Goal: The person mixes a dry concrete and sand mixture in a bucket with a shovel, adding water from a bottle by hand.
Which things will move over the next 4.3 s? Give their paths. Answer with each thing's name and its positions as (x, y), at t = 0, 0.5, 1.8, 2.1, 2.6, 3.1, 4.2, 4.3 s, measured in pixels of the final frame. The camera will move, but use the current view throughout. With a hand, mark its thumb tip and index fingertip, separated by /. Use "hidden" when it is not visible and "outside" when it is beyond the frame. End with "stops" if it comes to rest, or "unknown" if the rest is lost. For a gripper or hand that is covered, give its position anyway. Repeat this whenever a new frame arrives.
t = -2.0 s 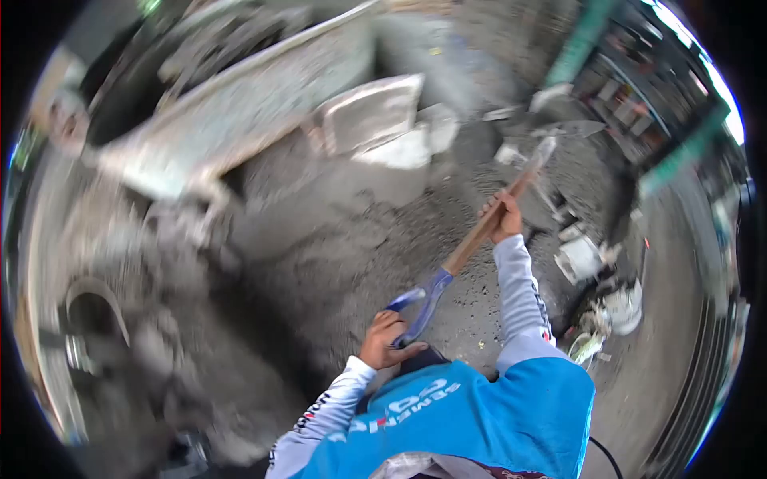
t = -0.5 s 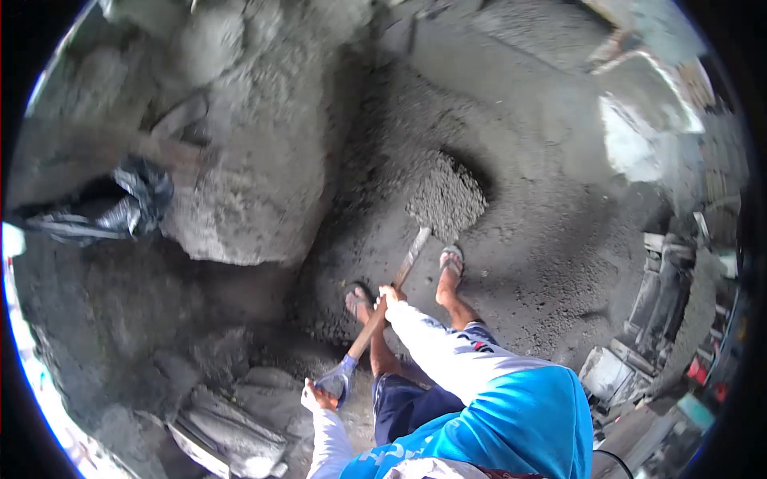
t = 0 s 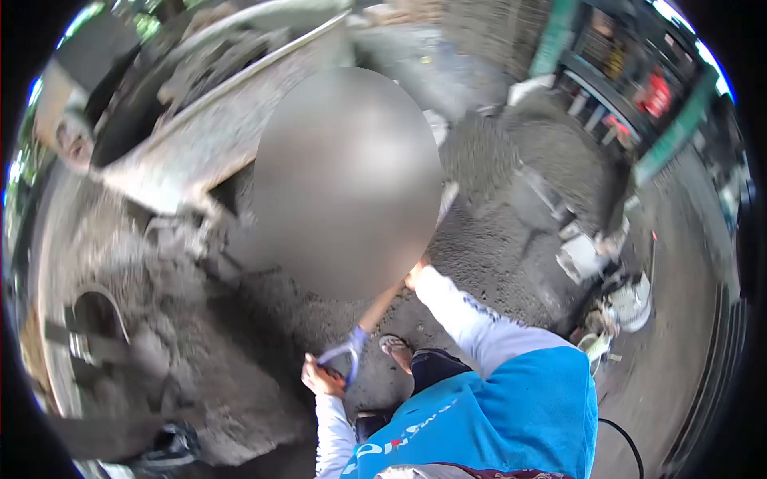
shovel with wooden shaft and blue grip: (398, 287) (540, 182) (352, 395) (358, 386) (409, 312) (535, 123) (378, 399) (375, 402)
left hand: (308, 358)/(321, 371) (484, 271)/(470, 258) (345, 462)/(352, 462) (345, 454)/(354, 457) (332, 409)/(344, 414) (495, 177)/(462, 169) (288, 440)/(286, 436) (294, 441)/(291, 438)
right hand: (400, 250)/(404, 253) (544, 153)/(545, 160) (350, 390)/(352, 391) (353, 382)/(355, 383) (393, 313)/(396, 313) (540, 104)/(539, 110) (400, 364)/(393, 367) (399, 367)/(389, 369)

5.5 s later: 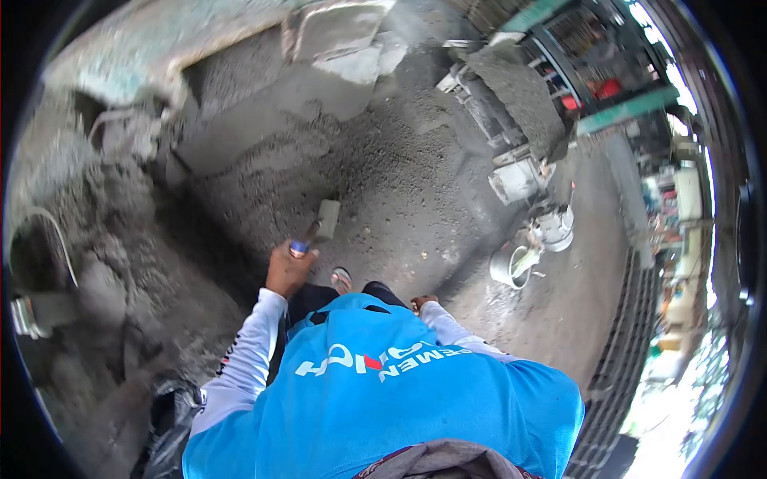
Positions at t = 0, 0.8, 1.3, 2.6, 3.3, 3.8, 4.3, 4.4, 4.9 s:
shovel with wooden shaft and blue grip: (312, 232) (261, 232) (294, 233) (505, 386) (402, 235) (503, 349) (453, 373) (448, 332) (487, 217)
left hand: (315, 253)/(303, 256) (279, 268)/(271, 273) (303, 255)/(293, 254) (274, 260)/(276, 267) (270, 263)/(274, 263) (309, 236)/(305, 241) (375, 251)/(371, 259) (405, 257)/(393, 268) (488, 173)/(481, 176)
right hand: (412, 301)/(412, 303) (352, 298)/(355, 295) (300, 238)/(298, 252) (512, 377)/(510, 380) (408, 250)/(396, 231) (494, 350)/(501, 347) (443, 379)/(441, 377) (445, 348)/(441, 346) (524, 348)/(512, 335)

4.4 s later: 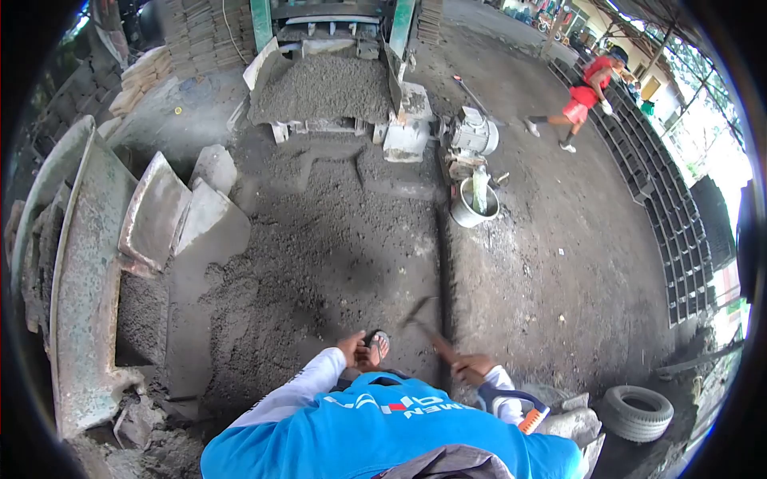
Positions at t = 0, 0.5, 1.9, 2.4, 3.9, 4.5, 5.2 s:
shovel with wooden shaft and blue grip: (449, 353) (368, 258) (364, 116) (396, 208) (422, 90) (334, 22) (357, 86)
left hand: (361, 331)/(364, 344) (333, 218)/(332, 226) (373, 95)/(370, 100) (414, 186)/(407, 187) (397, 75)/(420, 89) (312, 48)/(345, 44) (356, 67)/(355, 73)
right hand: (459, 368)/(454, 368) (526, 308)/(506, 303) (432, 226)/(433, 227) (460, 352)/(455, 352) (631, 117)/(637, 119) outside (450, 161)/(449, 164)

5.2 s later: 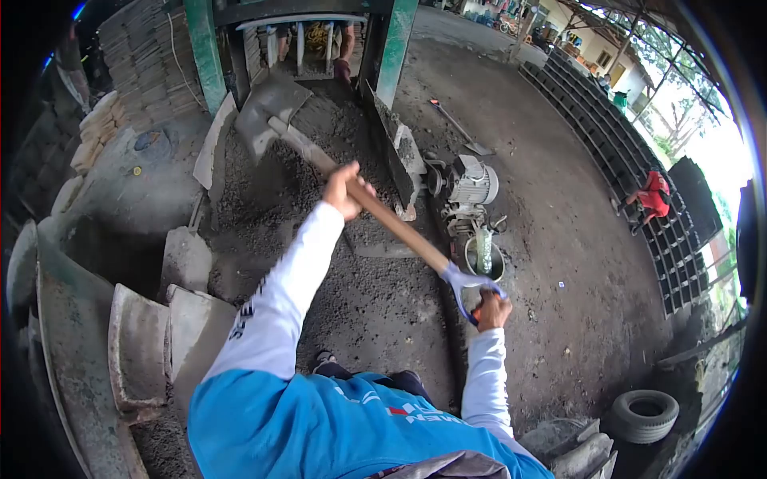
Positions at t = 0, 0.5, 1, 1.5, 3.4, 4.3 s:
shovel with wooden shaft and blue grip: (360, 195) (358, 403) outside outside (353, 471) outside
left hand: (355, 167)/(354, 174) (327, 404)/(336, 406) outside outside outside outside
right hand: (486, 289)/(484, 293) (455, 319)/(452, 315) outside/(431, 473) outside (338, 465)/(337, 462) outside

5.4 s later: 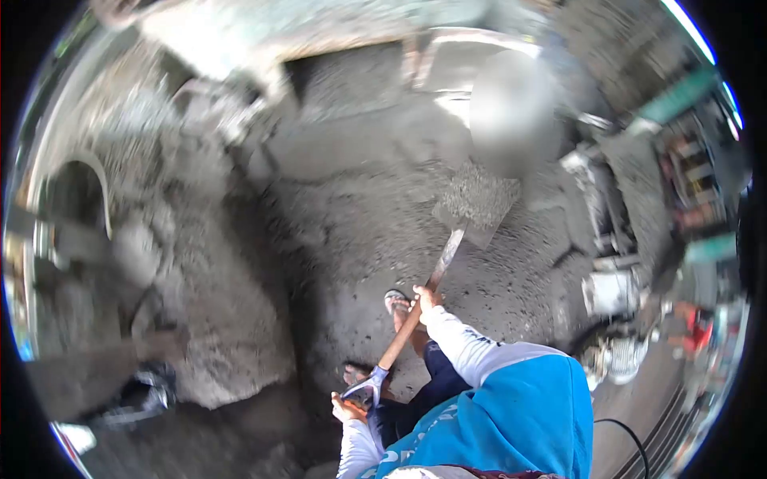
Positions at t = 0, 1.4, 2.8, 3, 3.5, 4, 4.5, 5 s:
shovel with wooden shaft and blue grip: (419, 308) (306, 313) (661, 184) (638, 208) (540, 338) (512, 398) (510, 338) (523, 330)
left hand: (331, 392)/(349, 401) (292, 405)/(304, 403) (626, 246)/(620, 221) (551, 294)/(549, 273) (398, 471)/(379, 451) (485, 414)/(473, 418) (546, 322)/(515, 321) (558, 304)/(549, 313)
right hand: (414, 286)/(418, 290) (296, 305)/(303, 313) (652, 165)/(650, 168) (634, 191)/(630, 195) (522, 302)/(509, 301) (537, 372)/(530, 368) (573, 393)/(576, 400) (584, 392)/(584, 398)

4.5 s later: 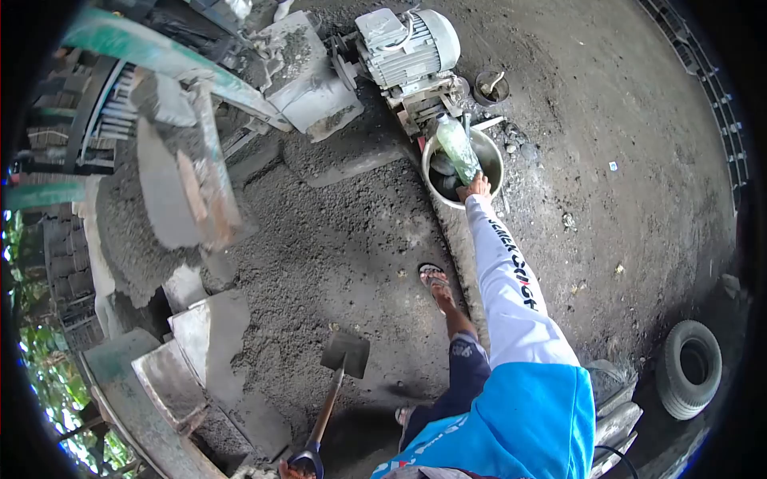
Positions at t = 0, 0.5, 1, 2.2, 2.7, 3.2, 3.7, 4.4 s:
shovel with wooden shaft and blue grip: (328, 405) (320, 392) (308, 468) outside outside outside outside outside
greenish plastic water bottle: (457, 150) (476, 144) (419, 273) (312, 466) (254, 413) (221, 361) (215, 300) (196, 285)
left hand: (278, 464)/(290, 460) (266, 444)/(275, 450) outside outside outside outside outside outside
right hand: (461, 191)/(479, 173) (464, 162)/(480, 148) (419, 287)/(418, 274) (316, 471)/(301, 462) (256, 426)/(245, 414) (223, 375)/(215, 362) (205, 319)/(201, 304) (201, 313)/(198, 298)

